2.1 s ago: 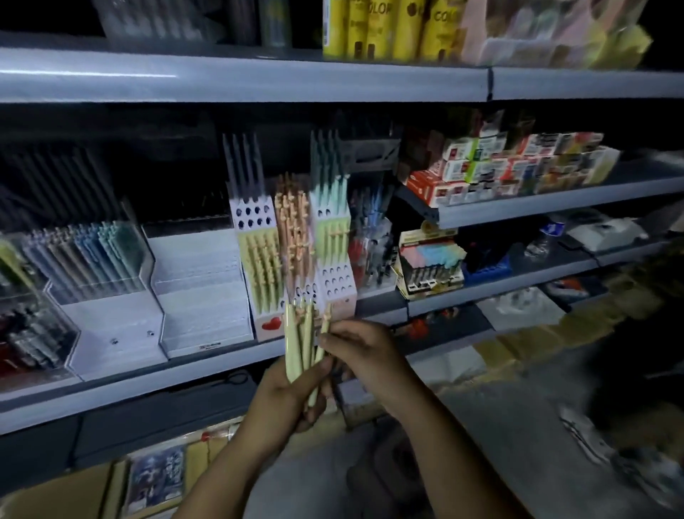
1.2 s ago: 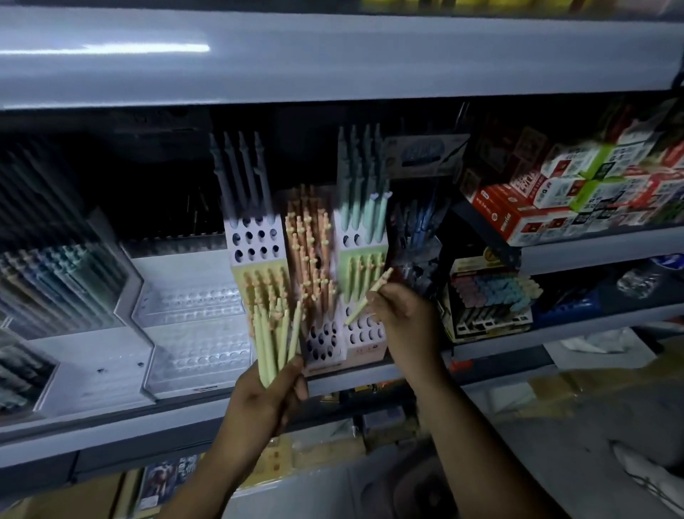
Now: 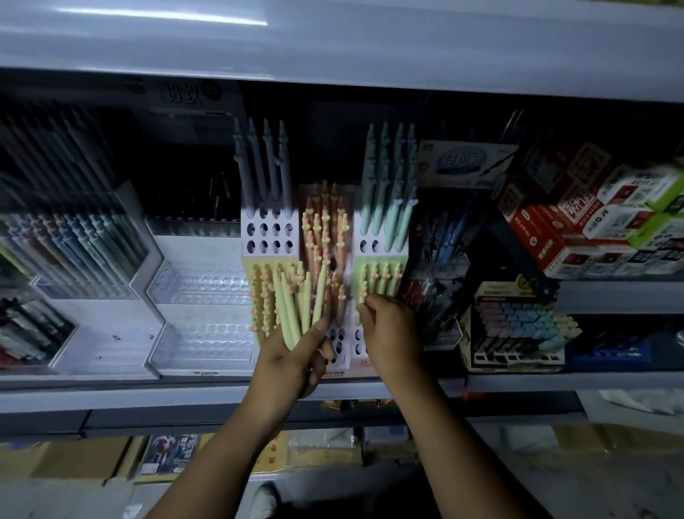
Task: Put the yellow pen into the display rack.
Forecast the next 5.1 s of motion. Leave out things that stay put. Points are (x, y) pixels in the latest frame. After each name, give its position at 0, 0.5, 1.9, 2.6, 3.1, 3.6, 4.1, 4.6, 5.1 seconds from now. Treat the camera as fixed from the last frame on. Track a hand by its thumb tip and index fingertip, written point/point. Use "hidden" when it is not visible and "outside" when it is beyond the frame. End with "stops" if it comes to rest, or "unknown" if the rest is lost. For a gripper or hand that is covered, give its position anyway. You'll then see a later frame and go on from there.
bunch of yellow pens: (298, 309) (326, 316) (318, 324) (313, 325) (318, 325) (335, 326) (331, 329) (326, 327) (311, 327)
yellow pen: hidden (349, 306) (372, 305) (372, 304) (372, 304) hidden hidden hidden (372, 305)
yellow pen: hidden hidden hidden hidden hidden (353, 343) (371, 321) (390, 298) (394, 294)
left hand: (323, 322)/(325, 349) (348, 327)/(357, 362) (342, 334)/(349, 364) (337, 335)/(344, 364) (341, 335)/(344, 356) (355, 332)/(355, 359) (352, 341)/(362, 354) (347, 335)/(359, 356) (329, 336)/(339, 355)
right hand: (361, 303)/(365, 314) (369, 307)/(360, 302) (374, 302)/(376, 311) (371, 299)/(373, 304) (370, 308)/(377, 321) (365, 312)/(357, 309) (371, 315)/(368, 316) (389, 299)/(382, 294) (391, 299)/(396, 295)

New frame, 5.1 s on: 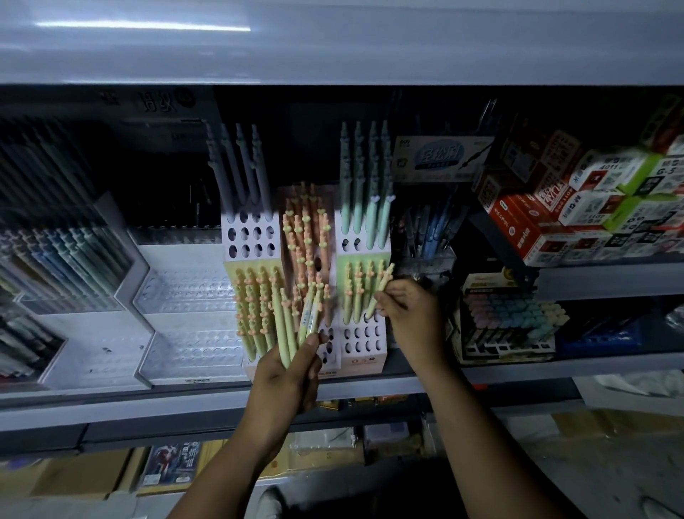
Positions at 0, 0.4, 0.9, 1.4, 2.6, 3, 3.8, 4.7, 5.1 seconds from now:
bunch of yellow pens: (295, 329) (294, 327) (304, 324) (311, 320) (305, 332) (299, 329) (303, 328) (306, 337) (288, 342)
yellow pen: hidden hidden hidden hidden hidden hidden (319, 311) (331, 314) (357, 303)
left hand: (313, 336)/(324, 355) (316, 331)/(316, 361) (327, 328)/(322, 367) (333, 324)/(338, 365) (319, 333)/(346, 342) (311, 331)/(338, 337) (321, 332)/(326, 350) (326, 338)/(344, 368) (305, 346)/(316, 360)
right hand: (377, 296)/(381, 291) (369, 296)/(374, 299) (369, 305)/(371, 303) (370, 310)/(369, 315) (397, 285)/(393, 290) (394, 283)/(392, 291) (383, 296)/(385, 306) (333, 316)/(331, 317) (365, 293)/(363, 293)

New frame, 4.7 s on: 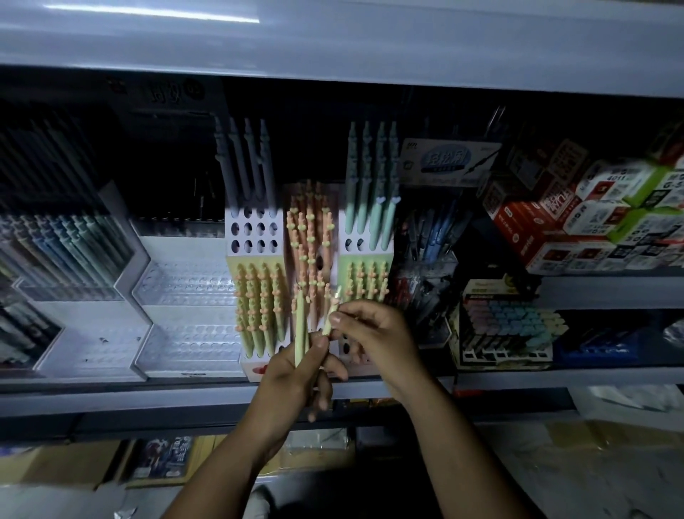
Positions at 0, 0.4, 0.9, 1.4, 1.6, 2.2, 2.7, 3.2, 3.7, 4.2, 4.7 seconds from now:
bunch of yellow pens: (306, 335) (287, 340) (311, 347) (305, 341) (305, 341) hidden hidden hidden hidden hidden hidden
yellow pen: (331, 314) (358, 303) (355, 311) (349, 317) stops
yellow pen: hidden hidden (324, 338) (319, 332) (319, 332) (294, 336) (284, 325) (281, 330) stops
yellow pen: hidden hidden hidden hidden hidden (267, 348) (220, 363) (224, 352) (243, 361) (299, 349) (385, 305)
left hand: (325, 337)/(342, 368) (304, 344)/(314, 359) (321, 354)/(338, 367) (317, 345)/(336, 363) (318, 344)/(329, 372) (292, 352)/(287, 389) (241, 366)/(262, 369) (238, 371)/(242, 383) (253, 369)/(269, 359) (304, 367)/(305, 360) (330, 356)/(334, 348)
right hand: (334, 315)/(332, 317) (366, 294)/(365, 293) (360, 307)/(357, 311) (353, 310)/(356, 318) (353, 315)/(352, 318) (300, 339)/(296, 338) (300, 312)/(296, 313) (284, 321)/(289, 323) (281, 329)/(285, 333) (310, 331)/(305, 330) (391, 301)/(388, 310)

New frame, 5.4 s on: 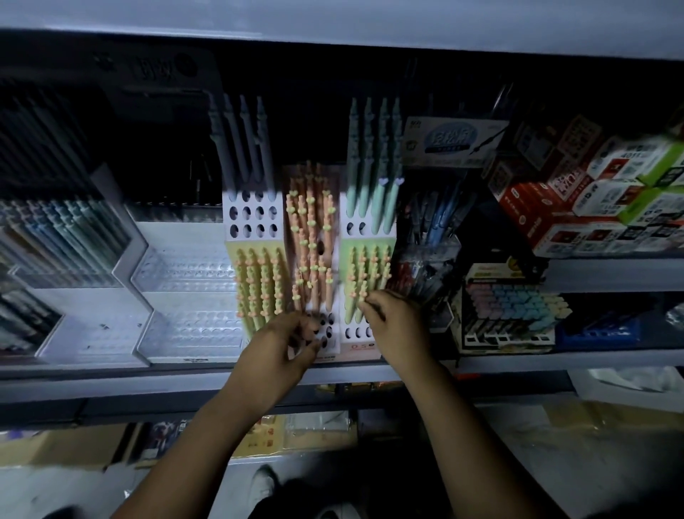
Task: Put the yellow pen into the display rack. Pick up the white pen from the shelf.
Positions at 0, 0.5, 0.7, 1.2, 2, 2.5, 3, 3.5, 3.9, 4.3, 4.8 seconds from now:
left hand: (316, 344)/(316, 337) (251, 366)/(247, 357) (140, 436)/(131, 420) unknown
right hand: (362, 300)/(373, 315) (309, 346)/(312, 337) (205, 392)/(206, 369) unknown

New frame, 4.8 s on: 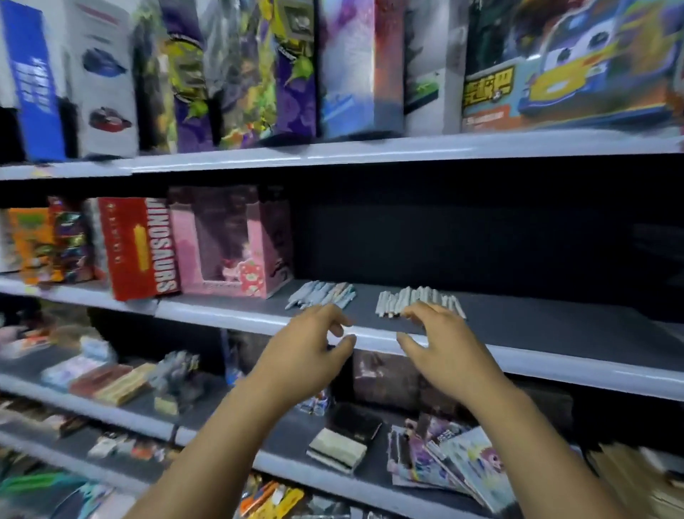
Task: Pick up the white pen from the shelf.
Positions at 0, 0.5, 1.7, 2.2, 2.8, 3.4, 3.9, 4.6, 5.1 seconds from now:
bunch of white pens: (397, 302) (397, 302) (389, 309) (391, 311) (398, 295) (376, 263) (387, 277) (384, 279) (376, 285)
left hand: (353, 334)/(351, 326) (389, 299)/(379, 292) (410, 302)/(385, 287) (411, 306)/(390, 285) (400, 302)/(394, 290) (388, 272)/(379, 252) (397, 301)/(399, 295) (392, 295)/(389, 292) (386, 298)/(381, 295)
right hand: (399, 333)/(399, 315) (422, 306)/(426, 296) (410, 287)/(408, 290) (412, 287)/(409, 288) (428, 259)/(427, 273) (395, 246)/(396, 247) (375, 257)/(382, 250) (400, 244)/(389, 251) (398, 303)/(410, 297)

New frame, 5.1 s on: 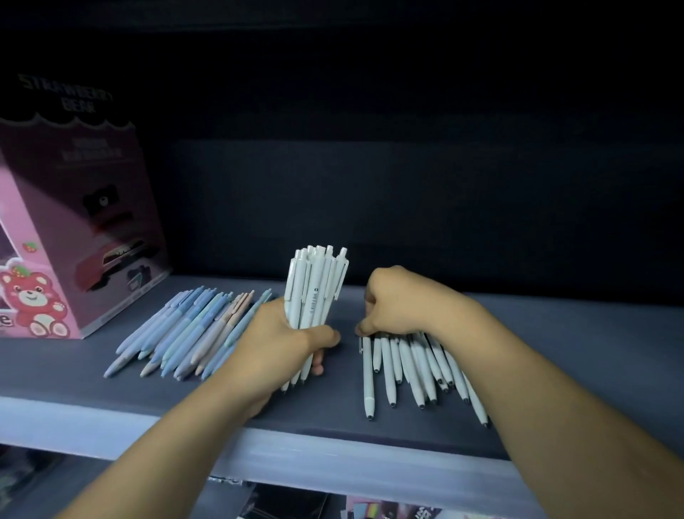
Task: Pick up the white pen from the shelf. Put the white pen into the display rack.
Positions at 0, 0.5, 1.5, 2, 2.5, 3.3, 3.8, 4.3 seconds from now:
bunch of white pens: (310, 307) (293, 302) (291, 303) (274, 292) (330, 288) hidden hidden hidden
white pen: (368, 375) (356, 333) (311, 302) (288, 291) hidden hidden hidden hidden
left hand: (332, 334)/(320, 332) (330, 316)/(316, 318) (336, 320)/(333, 301) (317, 307)/(309, 306) (365, 313)/(357, 318) unknown
right hand: (356, 335)/(378, 322) (340, 307)/(360, 322) (316, 273)/(322, 287) (319, 256)/(315, 271) (417, 296)/(416, 270) unknown

